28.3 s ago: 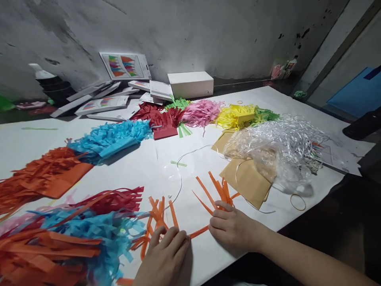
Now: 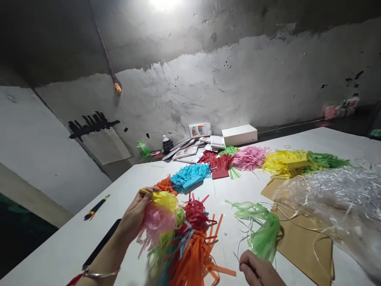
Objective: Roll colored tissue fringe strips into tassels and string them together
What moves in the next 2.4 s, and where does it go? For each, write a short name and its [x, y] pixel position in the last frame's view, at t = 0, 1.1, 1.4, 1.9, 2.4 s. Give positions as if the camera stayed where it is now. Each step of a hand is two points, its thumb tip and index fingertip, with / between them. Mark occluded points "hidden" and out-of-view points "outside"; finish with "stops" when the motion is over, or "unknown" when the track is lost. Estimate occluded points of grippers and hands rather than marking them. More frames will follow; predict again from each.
thin white ribbon string: [240, 248] [222, 242] [225, 242] [228, 247] [231, 253]
yellow tissue tassel: [165, 202] [225, 268] [228, 270] [232, 268] [236, 271]
pink tissue tassel: [156, 223] [229, 257] stops
left hand: [155, 191]/[156, 194] [215, 240]/[214, 249] [218, 241]/[217, 252] [224, 249]/[224, 255] [231, 262]/[235, 265]
right hand: [240, 261]/[241, 272] [226, 248]/[221, 253] [229, 246]/[224, 252] [231, 250]/[227, 254] [234, 240]/[234, 245]

